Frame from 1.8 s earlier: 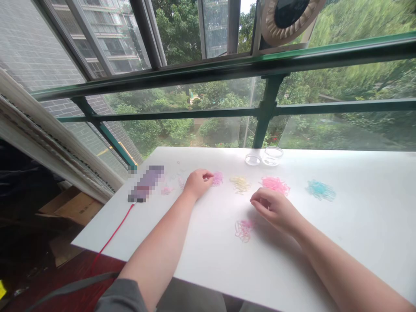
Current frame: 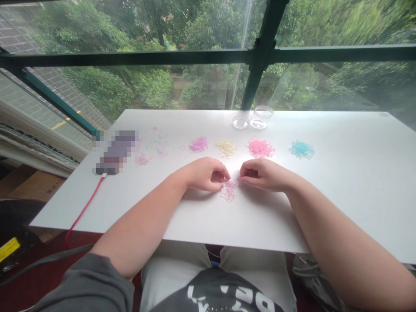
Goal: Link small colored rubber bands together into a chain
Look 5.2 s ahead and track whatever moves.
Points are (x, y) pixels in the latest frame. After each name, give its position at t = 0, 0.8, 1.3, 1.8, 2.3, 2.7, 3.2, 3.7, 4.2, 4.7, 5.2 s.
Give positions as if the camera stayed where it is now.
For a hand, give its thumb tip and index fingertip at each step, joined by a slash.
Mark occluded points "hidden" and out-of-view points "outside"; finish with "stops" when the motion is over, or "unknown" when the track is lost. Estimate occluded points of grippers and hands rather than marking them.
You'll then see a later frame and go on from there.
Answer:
small pale linked rubber bands: hidden (235, 181) (233, 177) (231, 175) (232, 173) (231, 158) (229, 163) (229, 160) (229, 155) (231, 156) (228, 163)
left hand: (220, 186)/(231, 183) (228, 186)/(231, 183) (230, 177)/(231, 178) (228, 173)/(226, 176) (226, 172)/(225, 175) (221, 159)/(219, 160) (225, 166)/(225, 166) (223, 163)/(223, 164) (221, 156)/(219, 158) (221, 158)/(219, 160) (222, 164)/(221, 164)
right hand: (244, 181)/(245, 183) (249, 185)/(248, 189) (238, 180)/(239, 183) (236, 178)/(237, 180) (239, 173)/(240, 175) (243, 160)/(244, 162) (235, 164)/(232, 164) (237, 160)/(235, 161) (238, 155)/(237, 157) (242, 154)/(241, 156) (235, 163)/(234, 164)

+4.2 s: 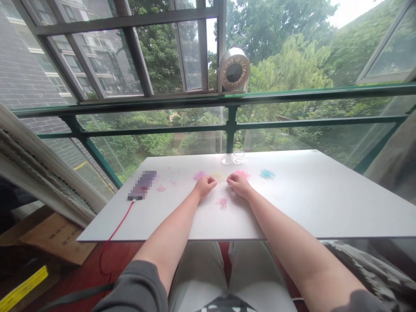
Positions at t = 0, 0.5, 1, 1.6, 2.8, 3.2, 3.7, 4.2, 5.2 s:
small pale linked rubber bands: (222, 182) (223, 183) (222, 188) (223, 185) (223, 186) (222, 186) (222, 188) (222, 187) (189, 178)
left hand: (216, 184)/(216, 185) (217, 185)/(216, 186) (218, 189)/(218, 190) (219, 189)/(218, 190) (219, 188)/(218, 189) (219, 188)/(218, 190) (219, 189)/(218, 191) (219, 190)/(219, 190) (190, 182)/(190, 177)

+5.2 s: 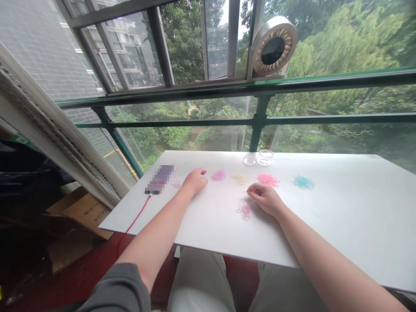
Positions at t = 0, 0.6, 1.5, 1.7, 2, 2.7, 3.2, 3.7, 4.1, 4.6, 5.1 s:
small pale linked rubber bands: (207, 176) (203, 176) (243, 190) (223, 176) (218, 176) hidden hidden hidden hidden hidden hidden
left hand: (207, 180)/(208, 175) (202, 178)/(202, 180) (240, 190)/(241, 191) (221, 179)/(222, 179) (217, 179)/(218, 176) (214, 176)/(216, 174) (235, 199)/(237, 199) (251, 195)/(247, 196) (248, 191)/(247, 192) stops
right hand: (249, 193)/(248, 194) (251, 193)/(250, 194) (250, 193)/(248, 195) (250, 194)/(248, 196) (251, 194)/(249, 197) (256, 194)/(250, 197) (254, 205)/(251, 206) (252, 193)/(253, 195) (250, 190)/(252, 192) (249, 190)/(254, 193) (252, 187)/(254, 191)

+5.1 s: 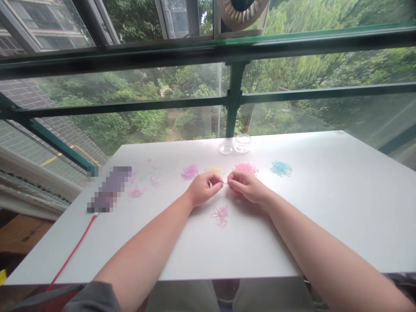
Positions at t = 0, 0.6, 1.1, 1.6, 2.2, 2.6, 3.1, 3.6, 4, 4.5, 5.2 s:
pink rubber band: (226, 183) (225, 184) (225, 184) (225, 185) (228, 180) (234, 171) hidden hidden hidden hidden hidden
pink rubber band: hidden hidden hidden hidden hidden hidden hidden (223, 184) (223, 184) (223, 184) (244, 166)
left hand: (224, 186)/(222, 186) (223, 186)/(221, 187) (223, 186)/(220, 187) (223, 189)/(220, 189) (224, 189)/(224, 191) (231, 202)/(231, 205) (230, 205)/(231, 207) (219, 184)/(218, 186) (218, 183)/(216, 186) (218, 183)/(216, 184) (217, 187)/(217, 188)
right hand: (228, 183)/(231, 186) (227, 188)/(230, 186) (227, 186)/(230, 187) (228, 186)/(229, 186) (231, 181)/(231, 182) (234, 174)/(235, 176) (230, 182)/(230, 184) (229, 186)/(229, 187) (229, 188)/(230, 189) (227, 188)/(228, 190) (247, 168)/(244, 171)

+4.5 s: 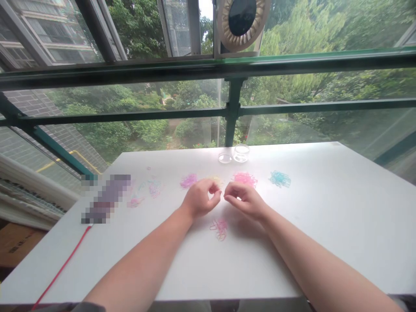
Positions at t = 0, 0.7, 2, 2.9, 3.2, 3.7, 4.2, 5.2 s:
pink rubber band: (223, 194) (244, 176) hidden hidden hidden hidden hidden hidden
small pink linked rubber bands: hidden hidden hidden (226, 213) (227, 209) (229, 203) (230, 197) (226, 194)
left hand: (218, 192)/(216, 193) (216, 196)/(217, 198) (207, 214)/(218, 210) (216, 216)/(219, 217) (214, 232)/(219, 216) (226, 244)/(226, 244) (249, 255)/(253, 264) (225, 200)/(223, 199)
right hand: (227, 198)/(228, 200) (247, 177)/(244, 180) (233, 203)/(234, 205) (230, 211)/(227, 215) (232, 208)/(231, 212) (234, 202)/(230, 203) (232, 196)/(231, 201) (231, 193)/(230, 197)

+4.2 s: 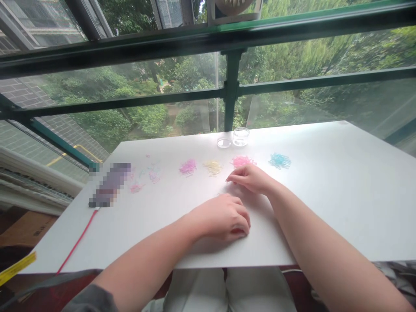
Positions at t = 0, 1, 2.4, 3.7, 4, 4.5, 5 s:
left hand: (245, 233)/(249, 240) (223, 184)/(221, 183) (221, 184)/(221, 186) (221, 184)/(219, 186) (222, 185)/(220, 188) (221, 183)/(219, 186) (214, 176)/(214, 178)
right hand: (229, 180)/(229, 185) (228, 176)/(227, 181) (227, 171)/(230, 181) (225, 182)/(227, 184) (226, 180)/(229, 181) (227, 180)/(229, 181) (227, 185)/(229, 186)

